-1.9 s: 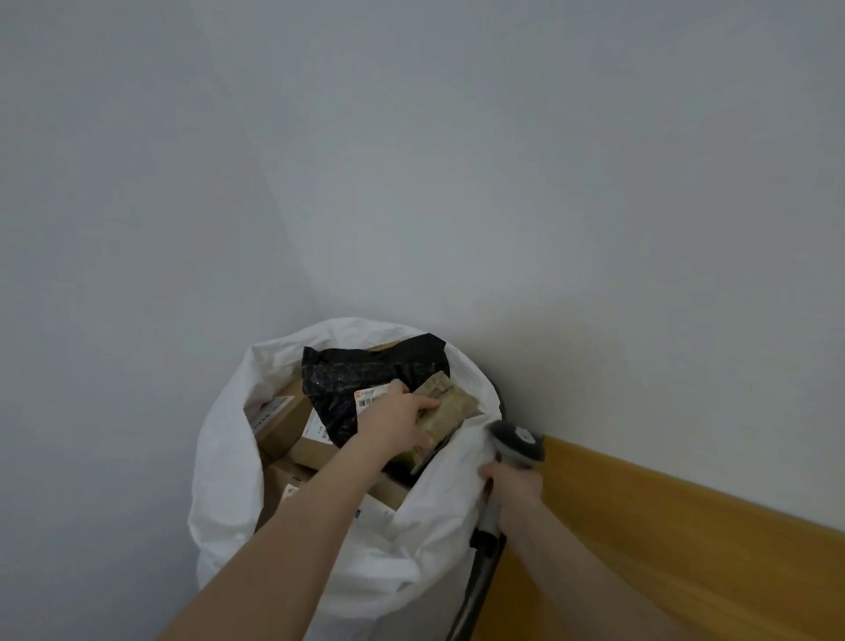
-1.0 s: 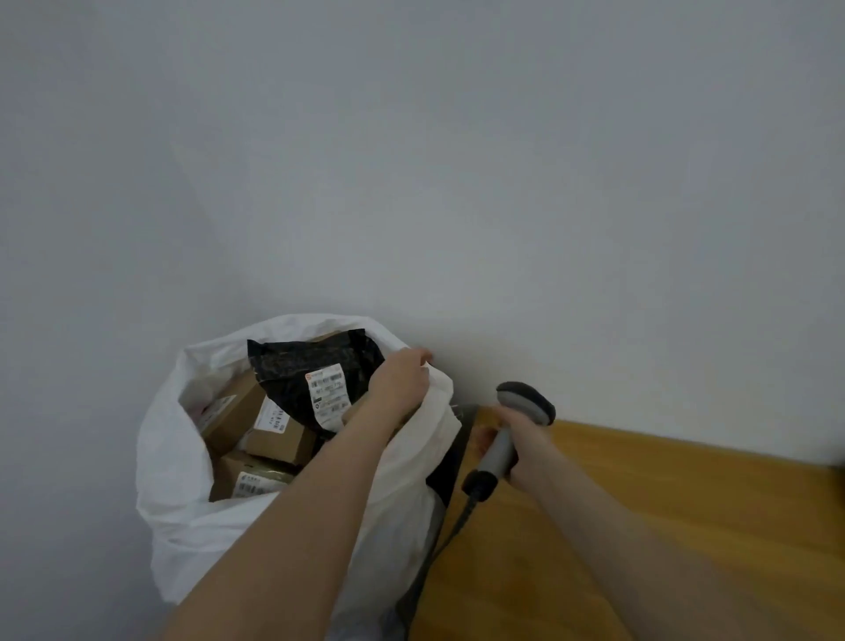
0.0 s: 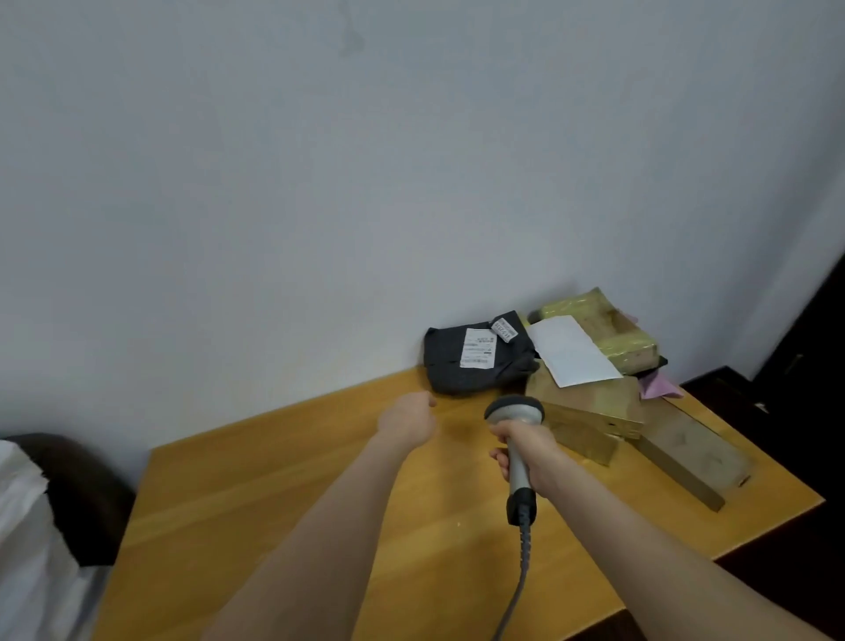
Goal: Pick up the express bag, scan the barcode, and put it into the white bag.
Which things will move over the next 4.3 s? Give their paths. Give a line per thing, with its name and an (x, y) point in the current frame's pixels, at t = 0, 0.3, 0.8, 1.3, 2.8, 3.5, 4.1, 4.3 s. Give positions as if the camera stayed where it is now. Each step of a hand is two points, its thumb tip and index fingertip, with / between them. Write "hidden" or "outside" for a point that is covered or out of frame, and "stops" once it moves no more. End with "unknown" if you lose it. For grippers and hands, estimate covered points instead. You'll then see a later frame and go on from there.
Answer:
gray handheld barcode scanner: (516, 440) (561, 390) (530, 356) (511, 360) (329, 495) (333, 509) (323, 508) (311, 511)
black express bag with two white labels: (479, 354) (479, 354) (475, 353) (451, 347) (259, 428) (251, 435) (234, 441) (217, 449)
left hand: (428, 411)/(432, 396) (475, 398)/(461, 387) (455, 363)/(427, 384) (421, 352)/(417, 358) (238, 475)/(229, 466) (233, 480)/(223, 474) (219, 486)/(208, 481) (199, 495)/(188, 488)
right hand: (488, 434)/(495, 444) (534, 386)/(538, 395) (510, 351)/(521, 353) (491, 355)/(502, 356) (301, 512)/(301, 516) (305, 531)/(309, 535) (294, 534)/(299, 538) (280, 540)/(285, 543)

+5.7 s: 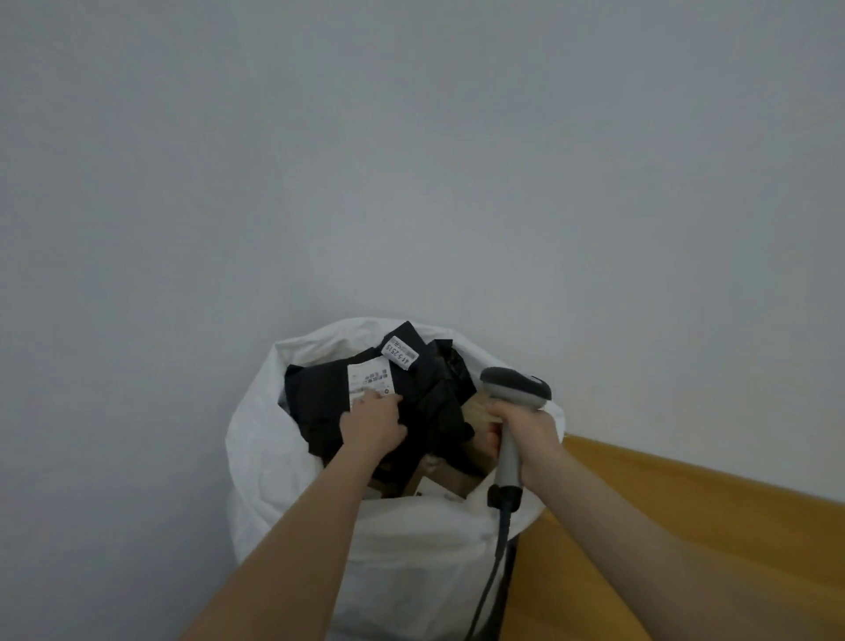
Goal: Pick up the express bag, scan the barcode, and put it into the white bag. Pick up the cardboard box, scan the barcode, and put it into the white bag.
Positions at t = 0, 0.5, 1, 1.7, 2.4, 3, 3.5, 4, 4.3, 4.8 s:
gray handheld barcode scanner: (512, 416) (730, 587) outside outside outside outside outside outside outside outside
left hand: (405, 424)/(397, 391) (624, 437)/(620, 411) outside outside outside outside outside outside outside outside
right hand: (488, 416)/(493, 421) (687, 553)/(690, 581) outside outside outside outside outside outside outside outside

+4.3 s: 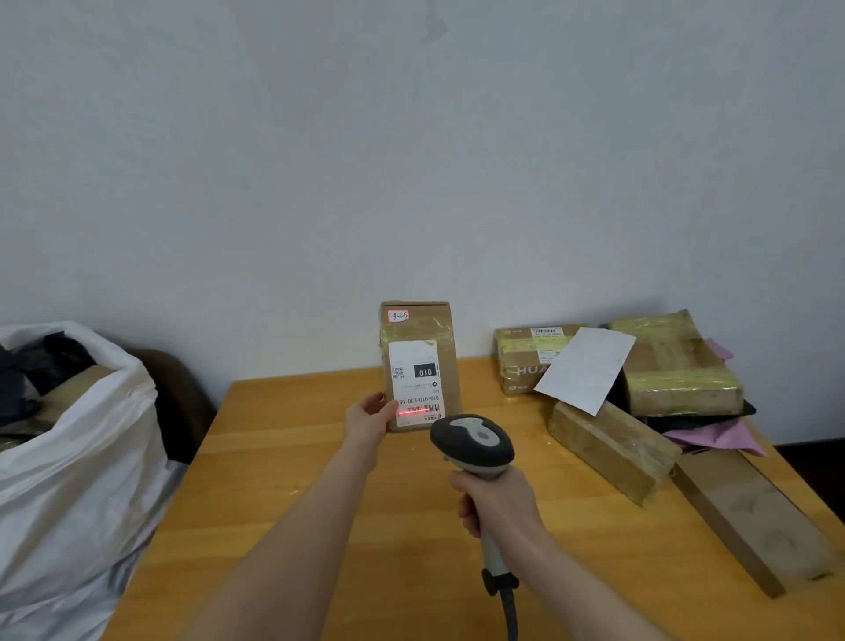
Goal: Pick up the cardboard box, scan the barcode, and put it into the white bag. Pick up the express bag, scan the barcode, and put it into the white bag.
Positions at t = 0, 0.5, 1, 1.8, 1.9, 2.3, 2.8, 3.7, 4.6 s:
gray handheld barcode scanner: (479, 473) (477, 472) (464, 471) (63, 388) (15, 387) (5, 354) (46, 353) (287, 485) (665, 458)
flat cardboard box with white label: (420, 365) (418, 365) (395, 367) outside outside outside outside outside outside
left hand: (394, 405)/(381, 397) (393, 406)/(380, 398) (371, 414)/(357, 409) outside outside outside outside (254, 408)/(268, 389) (559, 431)/(553, 413)
right hand: (452, 484)/(455, 497) (451, 487)/(454, 496) (434, 484)/(437, 492) (21, 397)/(27, 401) outside outside (17, 358)/(22, 363) (274, 466)/(261, 494) (634, 440)/(633, 447)

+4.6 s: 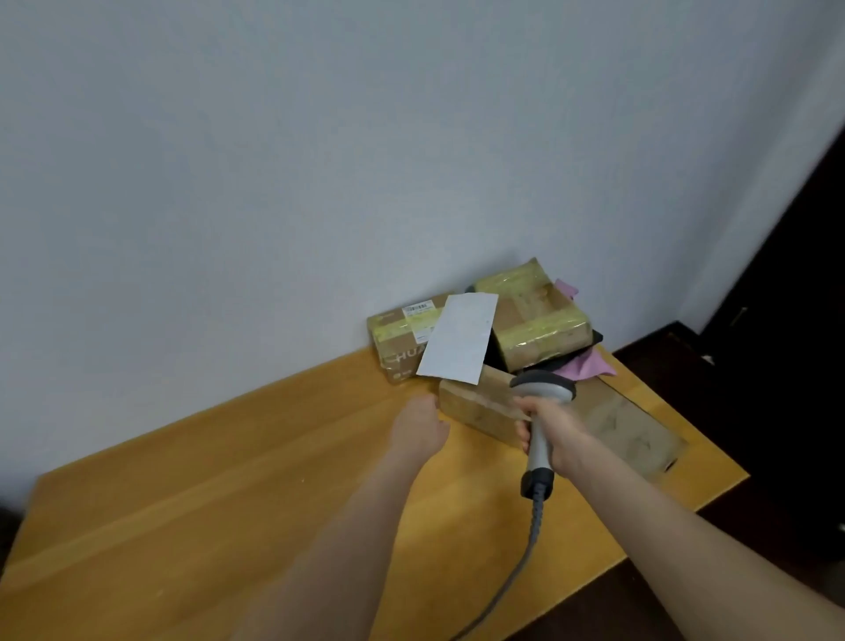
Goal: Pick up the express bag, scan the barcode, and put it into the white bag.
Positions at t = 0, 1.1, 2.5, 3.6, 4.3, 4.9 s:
gray handheld barcode scanner: (541, 415) (530, 366) (265, 506) (215, 603) (75, 594) outside
white express envelope bag: (458, 338) (448, 346) (192, 585) (174, 591) outside outside
left hand: (445, 417)/(436, 399) (425, 372)/(422, 361) (178, 547)/(184, 534) (159, 565)/(157, 559) outside/(2, 619) outside
right hand: (512, 407)/(513, 412) (497, 366)/(507, 367) (238, 545)/(247, 541) (189, 634)/outside outside outside

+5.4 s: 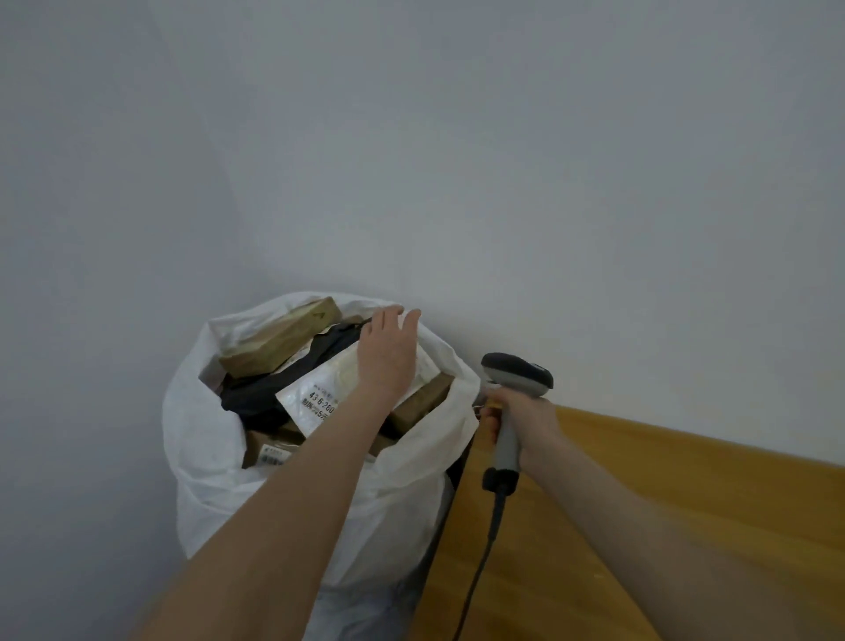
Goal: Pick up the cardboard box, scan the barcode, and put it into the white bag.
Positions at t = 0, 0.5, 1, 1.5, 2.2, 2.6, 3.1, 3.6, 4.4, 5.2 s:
gray handheld barcode scanner: (512, 403) outside outside outside outside outside outside outside outside outside
left hand: (403, 343)/(412, 305) (693, 464)/(697, 430) outside outside outside outside outside outside outside outside
right hand: (483, 401)/(484, 405) (808, 537)/(810, 550) outside outside outside outside outside outside outside outside

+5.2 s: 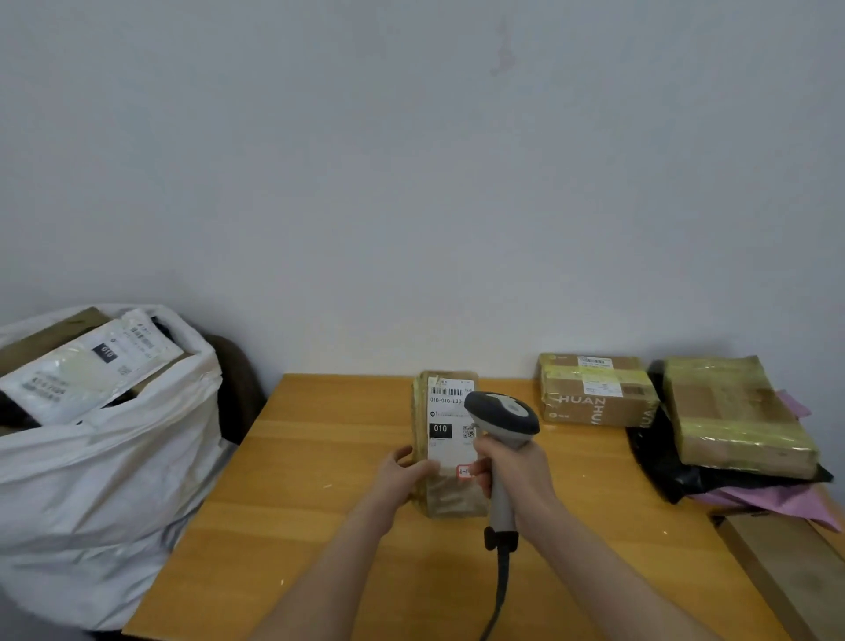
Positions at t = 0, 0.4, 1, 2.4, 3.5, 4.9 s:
gray handheld barcode scanner: (502, 447) (334, 399) (82, 338) (96, 353) (509, 469) (638, 375)
long narrow cardboard box with white label: (449, 443) (291, 411) outside (25, 339) hidden hidden
HUANZHU printed cardboard box with yellow tape: (597, 389) (597, 389) (597, 389) (597, 389) (597, 389) (576, 388)
left hand: (438, 468)/(415, 451) (279, 432)/(271, 433) outside (0, 371)/(4, 358) (434, 419)/(442, 400) (547, 384)/(532, 389)
right hand: (474, 452)/(472, 457) (304, 407)/(306, 410) (56, 342)/(54, 347) (72, 355)/(73, 360) (489, 460)/(487, 468) (619, 372)/(628, 379)

